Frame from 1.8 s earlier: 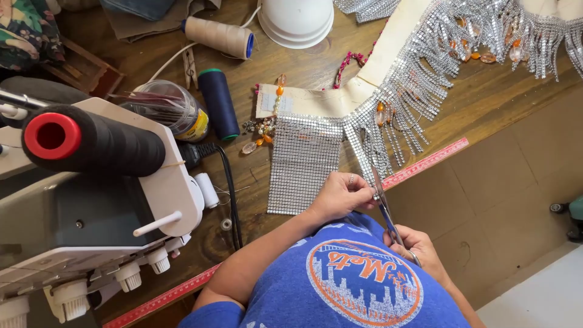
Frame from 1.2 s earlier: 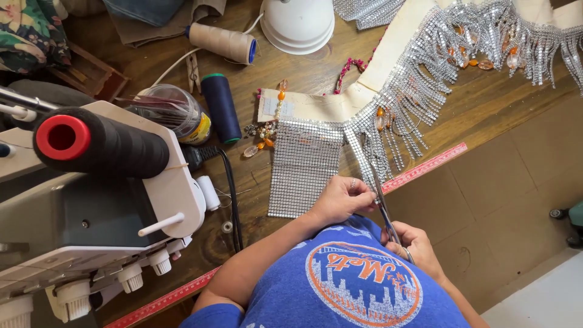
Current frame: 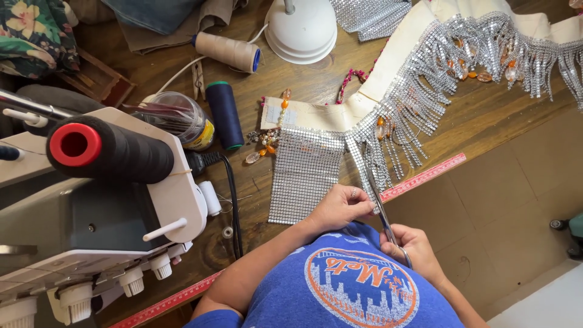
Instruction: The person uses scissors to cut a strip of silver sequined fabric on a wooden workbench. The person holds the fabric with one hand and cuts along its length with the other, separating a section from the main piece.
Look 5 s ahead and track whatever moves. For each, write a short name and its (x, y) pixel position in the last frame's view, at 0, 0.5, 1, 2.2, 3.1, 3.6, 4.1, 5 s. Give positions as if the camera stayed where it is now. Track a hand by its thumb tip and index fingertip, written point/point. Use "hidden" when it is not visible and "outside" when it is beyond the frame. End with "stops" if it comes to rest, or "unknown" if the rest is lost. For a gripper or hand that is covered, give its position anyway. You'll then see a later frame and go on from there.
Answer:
metal scissors: (383, 219) (378, 207) (378, 205) (375, 190) (399, 233) (391, 234) (388, 232) (382, 224)
right hand: (382, 247)/(385, 249) (373, 229)/(379, 231) (372, 224)/(378, 226) (368, 209)/(374, 214) (422, 273)/(409, 273) (401, 269)/(391, 267) (391, 265)/(398, 272) (374, 247)/(382, 252)

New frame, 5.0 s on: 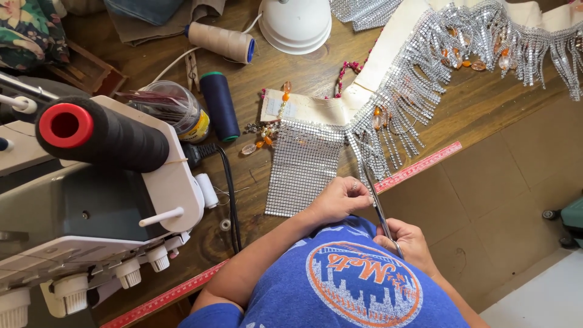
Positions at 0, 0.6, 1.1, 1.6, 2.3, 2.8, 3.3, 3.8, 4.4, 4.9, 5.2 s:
metal scissors: (381, 214) (373, 196) (371, 186) (369, 182) (363, 166) (363, 160) (363, 155) (390, 194) (479, 159) (456, 134) (450, 120)
cream belt with silver sequined fabric fringe: (389, 94) (389, 96) (390, 96) (391, 95) (396, 95) (396, 92) (398, 94) (403, 93) (399, 50) (424, 46) (432, 43)
left hand: (372, 200)/(368, 204) (370, 205)/(369, 205) (368, 206)/(367, 206) (367, 209)/(366, 207) (371, 211)/(368, 212) (370, 210)/(368, 211) (370, 212)/(366, 213) (370, 194)/(350, 205) (408, 88)/(387, 67) (389, 158)/(351, 141) (392, 155)/(387, 150)
right hand: (373, 237)/(381, 242) (367, 219)/(372, 222) (365, 204)/(370, 208) (360, 207)/(369, 209) (364, 188)/(363, 188) (362, 182)/(367, 192) (365, 174)/(366, 187) (399, 226)/(399, 226) (484, 181)/(471, 185) (435, 155)/(446, 148) (423, 149)/(431, 139)

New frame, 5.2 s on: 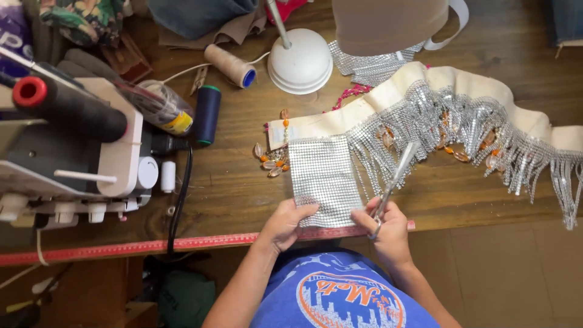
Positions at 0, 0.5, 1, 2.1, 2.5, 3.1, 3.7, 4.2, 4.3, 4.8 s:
metal scissors: (387, 194) (392, 229) (370, 253) (374, 255) (375, 251) (375, 226) (377, 228) (379, 216) (377, 211) (377, 208)
left hand: (320, 205)/(321, 200) (358, 211)/(352, 207) (357, 216)/(355, 204) (359, 219)/(353, 199) (359, 218)/(352, 196) (361, 218)/(355, 206) (349, 209)/(348, 214) (336, 207)/(331, 203) (342, 207)/(337, 203) (343, 207)/(339, 204)
right hand: (352, 211)/(366, 205) (372, 252)/(379, 244) (366, 280)/(361, 280) (366, 280)/(370, 285) (362, 280)/(374, 290) (372, 252)/(371, 254) (368, 255)/(380, 262) (380, 237)/(378, 241) (378, 230)/(376, 236) (369, 229)/(379, 238)

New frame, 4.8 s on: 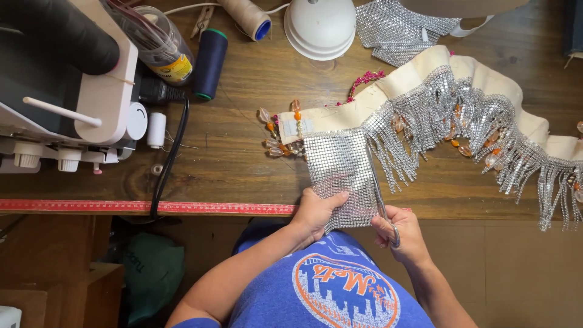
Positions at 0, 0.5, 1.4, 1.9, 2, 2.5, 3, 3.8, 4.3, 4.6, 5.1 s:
metal scissors: (379, 196) (375, 183) (373, 172) (374, 171) (373, 172) (373, 171) (390, 200) (375, 236) (373, 234) (372, 227) (373, 215)
left hand: (346, 191)/(340, 188) (346, 188)/(340, 184) (347, 209)/(337, 199) (353, 214)/(348, 204) (355, 215)/(350, 204) (349, 212)/(343, 201) (341, 252)/(357, 210) (361, 210)/(355, 202) (360, 209)/(356, 202) (362, 211)/(357, 205) (363, 213)/(358, 208)
right hand: (369, 216)/(376, 227) (368, 197)/(372, 209) (362, 183)/(369, 198) (359, 182)/(366, 196) (358, 184)/(367, 200) (364, 180)/(371, 199) (400, 223)/(382, 229) (373, 267)/(370, 263) (363, 263)/(370, 266) (371, 252)/(365, 251) (364, 235)/(366, 241)

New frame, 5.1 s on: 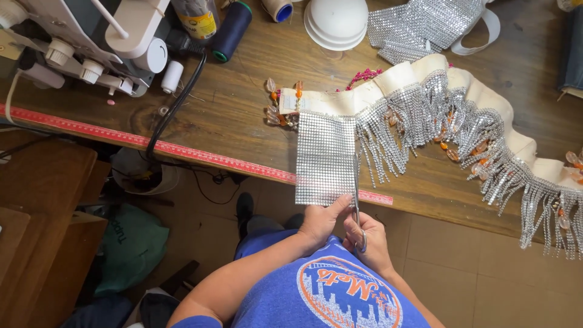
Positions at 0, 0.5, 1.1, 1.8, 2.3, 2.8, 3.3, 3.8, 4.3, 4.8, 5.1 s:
metal scissors: (357, 202) (358, 186) (360, 183) (356, 173) (356, 165) (358, 182) (342, 236) (335, 237) (340, 215) (344, 213) (347, 199)
left hand: (348, 197)/(344, 193) (348, 200)/(345, 208) (343, 200)/(341, 207) (328, 187)/(329, 195) (332, 197)/(338, 213) (333, 202)/(334, 213) (329, 206)/(333, 215) (326, 205)/(329, 213) (327, 201)/(325, 206) (331, 210)/(324, 212) (335, 213)/(328, 212)
right hand: (345, 218)/(347, 227) (351, 195)/(349, 201) (345, 197)/(346, 205) (347, 188)/(348, 201) (344, 177)/(348, 193) (355, 193)/(354, 210) (337, 267)/(332, 268) (320, 256)/(324, 265) (331, 228)/(328, 235) (327, 225)/(329, 234) (337, 206)/(335, 217)

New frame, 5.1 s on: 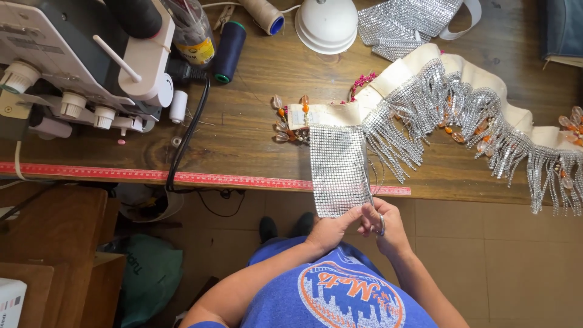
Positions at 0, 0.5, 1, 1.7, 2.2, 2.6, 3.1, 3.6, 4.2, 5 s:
metal scissors: (370, 194) (368, 185) (365, 174) (365, 179) (374, 249) (364, 247) (365, 245) (367, 239) (367, 233) (366, 216)
left hand: (363, 210)/(355, 209) (362, 211)/(354, 208) (369, 205)/(356, 199) (344, 202)/(342, 206) (352, 216)/(351, 214) (352, 217)/(351, 217) (353, 216)/(353, 218) (354, 215)/(353, 215) (354, 218)/(354, 218) (356, 221)/(354, 224)
right hand: (362, 202)/(361, 213) (357, 196)/(359, 207) (353, 190)/(355, 199) (352, 187)/(356, 200) (380, 283)/(369, 284) (358, 271)/(357, 272) (355, 268)/(360, 275) (370, 266)/(364, 272) (367, 252)/(359, 257) (360, 228)/(355, 237)

